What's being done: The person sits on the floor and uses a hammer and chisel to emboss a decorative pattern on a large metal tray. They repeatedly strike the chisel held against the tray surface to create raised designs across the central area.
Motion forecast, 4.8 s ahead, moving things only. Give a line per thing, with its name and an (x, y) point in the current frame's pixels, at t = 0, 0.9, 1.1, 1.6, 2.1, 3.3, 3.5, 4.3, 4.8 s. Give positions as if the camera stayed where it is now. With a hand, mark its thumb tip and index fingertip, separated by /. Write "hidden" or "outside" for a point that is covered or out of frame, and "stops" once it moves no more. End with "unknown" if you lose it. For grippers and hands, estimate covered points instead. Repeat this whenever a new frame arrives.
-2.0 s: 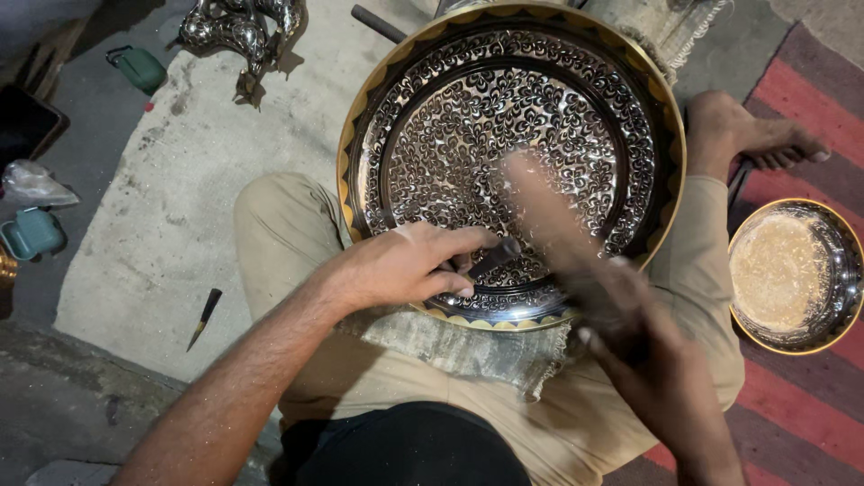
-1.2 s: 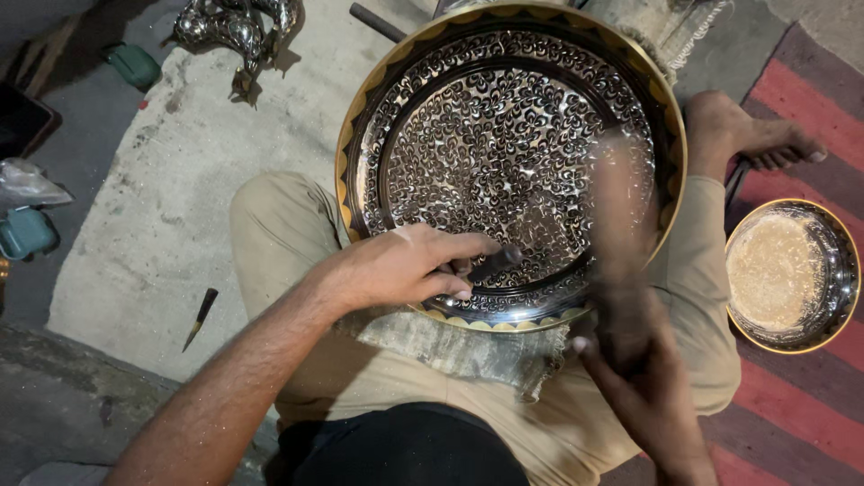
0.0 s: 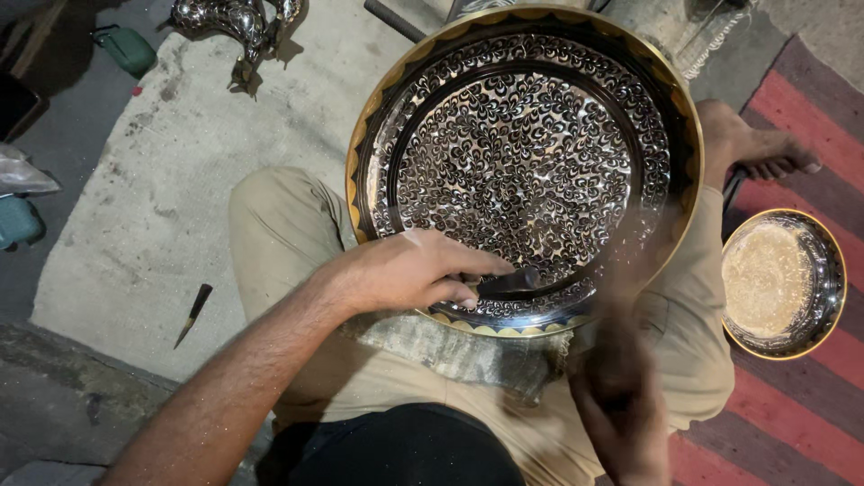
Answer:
wooden mallet stick: (624, 311) (625, 325) (640, 325) (593, 315) (566, 300) (607, 327) (606, 322) (604, 339) (549, 331)
dark metal chisel: (505, 283) (505, 289) (503, 289) (491, 279) (493, 275) (490, 282) (488, 283) (486, 286) (481, 288)
left hand: (479, 304)/(512, 268) (473, 307)/(512, 275) (468, 303)/(510, 275) (462, 299)/(496, 259) (465, 299)/(499, 258) (459, 302)/(493, 267) (458, 302)/(492, 269) (452, 298)/(487, 272) (447, 296)/(485, 274)
right hand: (577, 378)/(626, 331) (572, 392)/(634, 342) (573, 392)/(640, 341) (561, 405)/(595, 355) (567, 385)/(605, 339) (562, 386)/(604, 352) (557, 385)/(593, 355) (549, 393)/(586, 368) (561, 401)/(575, 363)

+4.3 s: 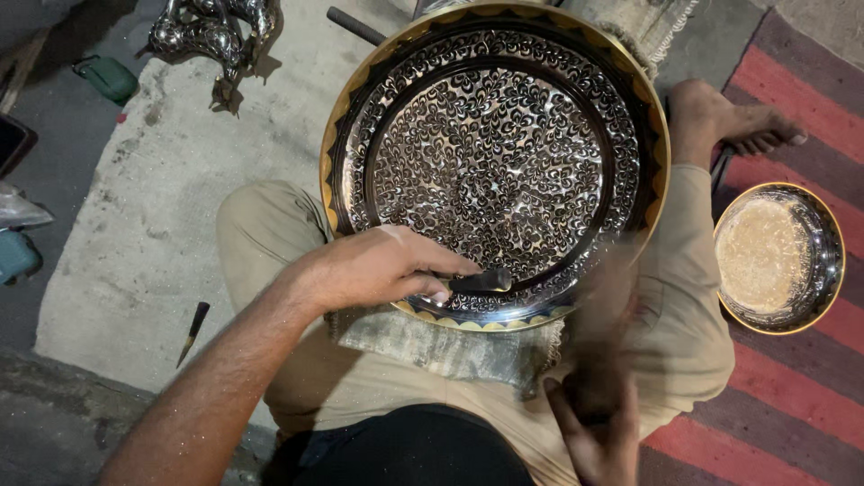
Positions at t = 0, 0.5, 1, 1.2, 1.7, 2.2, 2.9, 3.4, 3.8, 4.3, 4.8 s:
wooden mallet stick: (605, 327) (550, 323) (652, 219) (634, 256) (580, 283) (642, 263) (742, 245) (657, 265) (752, 260) (645, 214) (713, 261)
dark metal chisel: (479, 282) (475, 285) (474, 248) (493, 274) (488, 265) (491, 266) (492, 266) (493, 268) (492, 267) (486, 245) (504, 269)
left hand: (446, 297)/(480, 269) (441, 295)/(478, 270) (456, 300)/(470, 244) (469, 307)/(495, 259) (469, 300)/(490, 251) (470, 293)/(492, 249) (470, 294)/(494, 251) (470, 297)/(495, 252) (472, 295)/(493, 252) (475, 288)/(482, 236) (484, 294)/(506, 249)
right hand: (554, 385)/(590, 357) (566, 392)/(579, 352) (577, 294)/(619, 271) (569, 341)/(612, 314) (611, 365)/(639, 321) (592, 339)/(622, 342) (627, 330)/(664, 303) (625, 341)/(653, 313) (621, 345)/(654, 328) (588, 291)/(624, 274) (627, 321)/(662, 309)

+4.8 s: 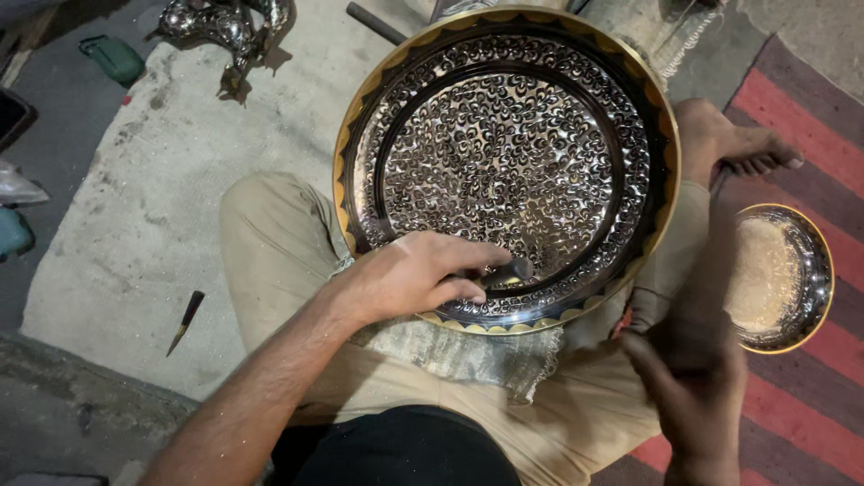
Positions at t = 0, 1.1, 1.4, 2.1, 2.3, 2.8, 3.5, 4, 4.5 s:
wooden mallet stick: (709, 277) (646, 278) (645, 291) (604, 307) (760, 323) (563, 292) (611, 299) (558, 282) (650, 290)
dark metal chisel: (504, 274) (503, 270) (504, 272) (494, 270) (493, 272) (485, 271) (487, 270) (481, 270) (489, 269)
left hand: (483, 298)/(507, 254) (483, 294)/(507, 252) (484, 294)/(508, 253) (475, 295)/(496, 250) (476, 296)/(496, 253) (474, 298)/(489, 256) (468, 296)/(492, 252) (470, 293)/(490, 249) (471, 295)/(497, 252)
right hand: (622, 332)/(657, 322) (609, 335)/(632, 317) (607, 344)/(633, 325) (620, 373)/(660, 332) (627, 351)/(671, 329) (605, 354)/(629, 308) (644, 365)/(677, 321) (605, 342)/(623, 302) (596, 347)/(634, 328)

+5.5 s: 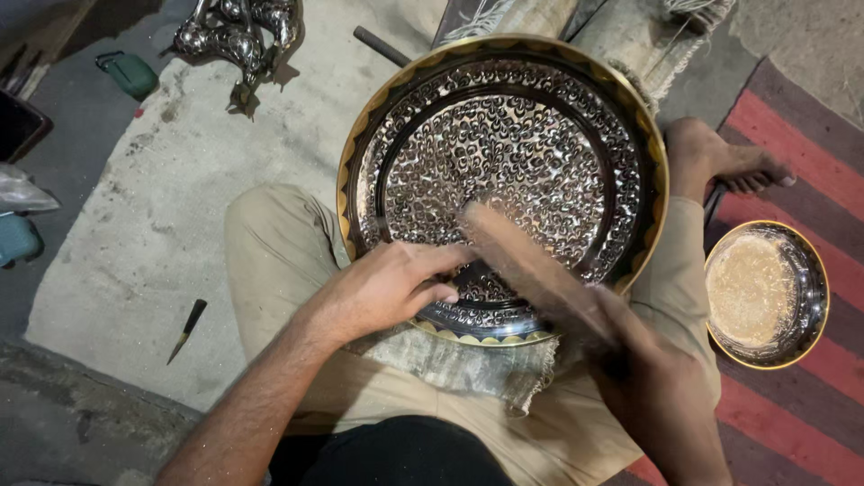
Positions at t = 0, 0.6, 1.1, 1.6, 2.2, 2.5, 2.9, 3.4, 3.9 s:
wooden mallet stick: (537, 277) (714, 265) (532, 276) (602, 247) (639, 272) (641, 261) (602, 271) (625, 277) (644, 284)
dark metal chisel: (470, 273) (473, 270) (470, 272) (467, 272) (495, 285) (494, 283) (497, 284) stops
left hand: (462, 297)/(480, 252) (451, 299)/(470, 251) (454, 300)/(472, 252) (450, 300)/(467, 255) (480, 317)/(498, 268) (474, 314)/(494, 265) (479, 315)/(500, 265) (478, 315)/(498, 272) (479, 315)/(502, 274)
right hand: (589, 358)/(602, 298) (601, 353)/(639, 323) (566, 362)/(589, 288) (577, 342)/(619, 271) (607, 371)/(646, 320) (603, 344)/(643, 316) (613, 360)/(634, 308) (618, 363)/(639, 316) (618, 368)/(643, 322)

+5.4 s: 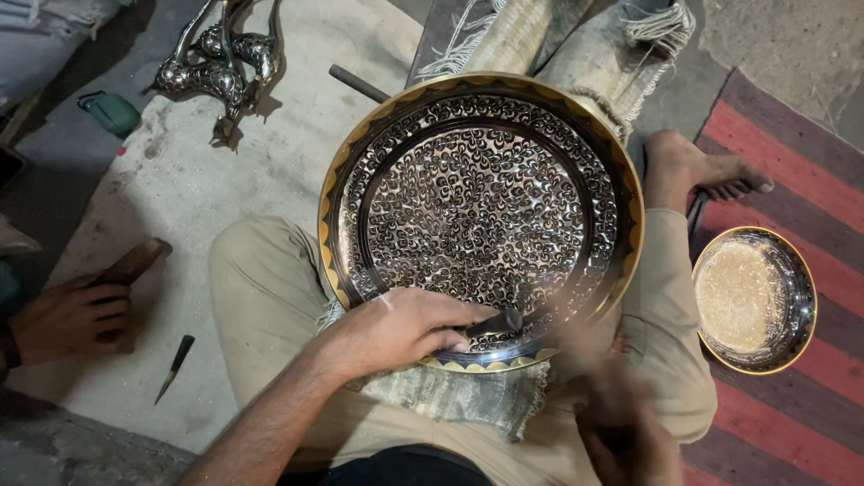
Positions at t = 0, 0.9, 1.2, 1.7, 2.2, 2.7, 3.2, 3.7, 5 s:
wooden mallet stick: (594, 364) (596, 356) (690, 346) (618, 351) (581, 358) (559, 360) (680, 371) (574, 376) (567, 367)
left hand: (466, 346)/(495, 312) (457, 348)/(481, 303) (461, 353)/(479, 307) (464, 354)/(483, 314) (461, 353)/(483, 311) (463, 357)/(487, 318) (463, 356)/(489, 318) (466, 345)/(490, 308) (454, 355)/(484, 313)
right hand: (628, 395)/(611, 374) (580, 423)/(627, 381) (598, 417)/(625, 397) (611, 403)/(603, 383) (585, 423)/(605, 369) (578, 426)/(610, 379) (586, 413)/(619, 367) (613, 460)/(622, 398) (576, 437)/(607, 388)

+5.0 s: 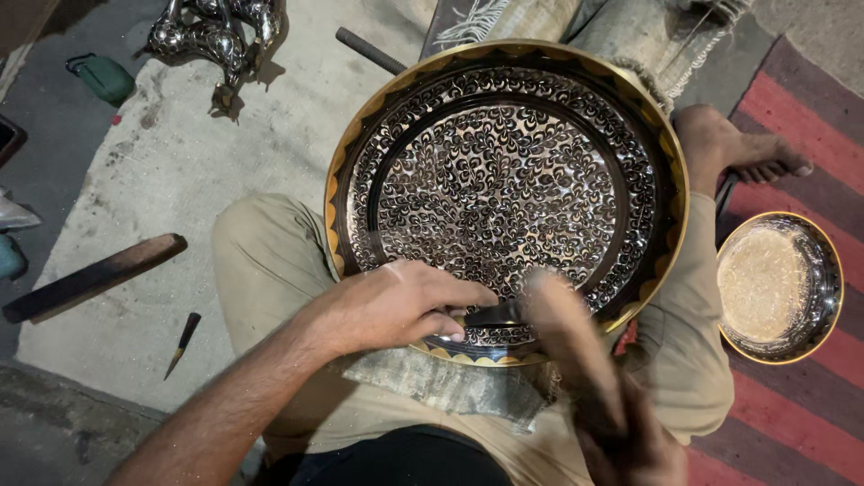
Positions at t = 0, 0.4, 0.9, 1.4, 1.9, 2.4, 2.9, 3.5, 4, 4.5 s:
wooden mallet stick: (576, 351) (599, 370) (569, 354) (629, 382) (566, 361) (589, 324) (667, 289) (660, 280) (632, 308) (586, 325)
dark metal chisel: (493, 316) (494, 317) (492, 319) (493, 322) (486, 317) (495, 306) (498, 293) (503, 294) (503, 297) (502, 305)
left hand: (465, 340)/(496, 298) (464, 339)/(498, 300) (464, 336)/(497, 303) (460, 340)/(496, 308) (461, 331)/(494, 296) (485, 330)/(497, 289) (485, 324)/(493, 279) (489, 323)/(502, 278) (490, 322)/(502, 281) (492, 328)/(511, 286)
right hand: (583, 420)/(617, 374) (576, 415)/(610, 369) (565, 416)/(611, 371) (570, 416)/(607, 378) (589, 429)/(622, 389) (598, 395)/(637, 361) (615, 350)/(639, 331) (632, 348)/(645, 322) (643, 355)/(679, 325) (629, 384)/(657, 341)

